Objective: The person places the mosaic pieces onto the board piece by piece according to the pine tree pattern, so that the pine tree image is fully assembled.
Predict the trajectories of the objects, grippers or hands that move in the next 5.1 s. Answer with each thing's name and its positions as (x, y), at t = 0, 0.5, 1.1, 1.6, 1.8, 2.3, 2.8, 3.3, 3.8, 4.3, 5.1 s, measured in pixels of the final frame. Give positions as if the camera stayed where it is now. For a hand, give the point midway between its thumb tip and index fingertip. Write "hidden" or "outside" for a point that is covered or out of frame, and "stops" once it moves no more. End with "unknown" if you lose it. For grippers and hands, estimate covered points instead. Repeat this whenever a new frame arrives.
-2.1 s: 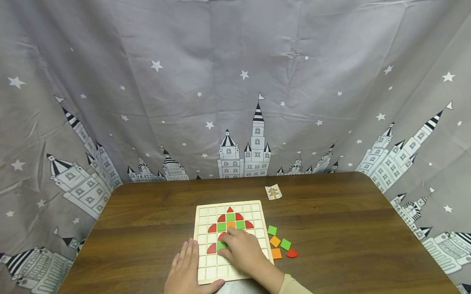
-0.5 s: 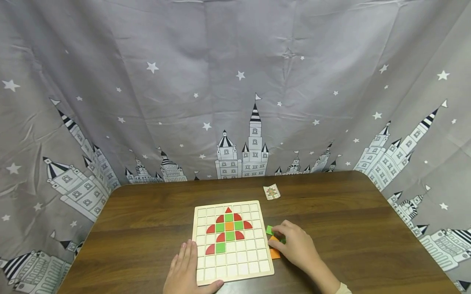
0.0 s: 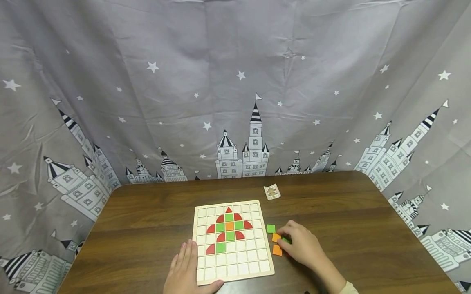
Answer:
orange square tile: (277, 238) (277, 235) (277, 235) (278, 236) (278, 236) (253, 237) (231, 244) stops
right hand: (267, 237) (265, 235) (268, 237) (267, 237) (268, 237) (244, 238) (223, 246) (220, 247) (221, 250) (223, 252) (265, 235)

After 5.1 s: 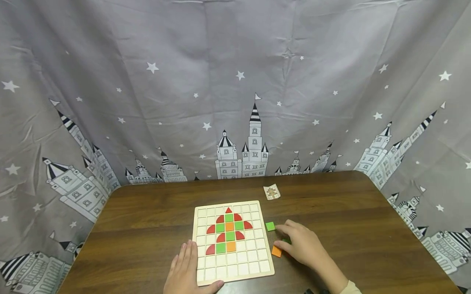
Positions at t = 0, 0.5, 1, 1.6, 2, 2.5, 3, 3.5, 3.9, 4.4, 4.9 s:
green square tile: (285, 243) (286, 243) (284, 240) (282, 237) (281, 236) (281, 236) (267, 232) (242, 242) stops
right hand: (265, 236) (272, 242) (272, 240) (271, 239) (271, 236) (270, 235) (256, 232) (232, 242) (230, 244) (230, 247) (235, 243)

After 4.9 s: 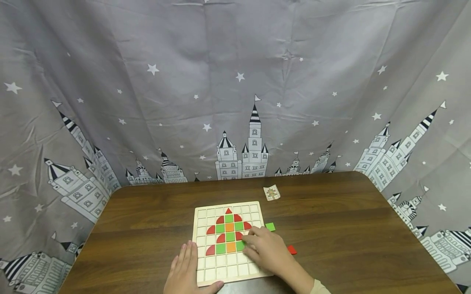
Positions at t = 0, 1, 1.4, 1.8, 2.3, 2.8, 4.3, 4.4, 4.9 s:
red quarter-circle tile: (292, 250) (291, 249) (291, 245) (290, 244) (290, 243) (280, 238) (251, 242) stops
right hand: (234, 244) (278, 249) (278, 244) (278, 246) (278, 245) (268, 239) (239, 241) stops

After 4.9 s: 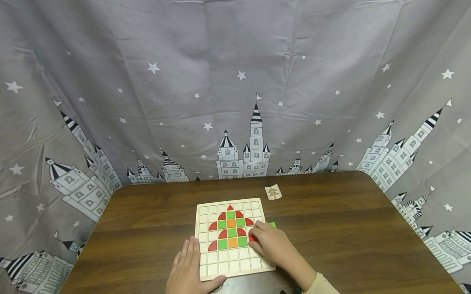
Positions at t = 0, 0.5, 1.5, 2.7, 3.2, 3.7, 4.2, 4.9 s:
wooden mosaic grid board: (232, 238) (232, 236) hidden hidden (233, 228) stops
green square tile: (273, 225) (273, 225) (273, 225) (273, 225) (273, 225) (273, 227) (275, 227) (238, 235)
right hand: (240, 238) (240, 237) (240, 235) (261, 218) (265, 224) (264, 227) (264, 229) (231, 236)

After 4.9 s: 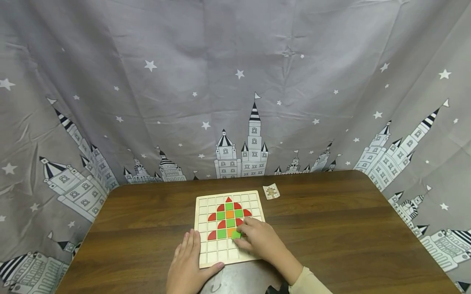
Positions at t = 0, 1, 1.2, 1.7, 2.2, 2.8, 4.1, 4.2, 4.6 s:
orange square tile: (279, 249) (279, 249) (279, 249) (279, 249) (279, 249) (279, 248) (233, 252) stops
right hand: (229, 236) (224, 244) (224, 245) (239, 236) (264, 244) (268, 249) (224, 253) stops

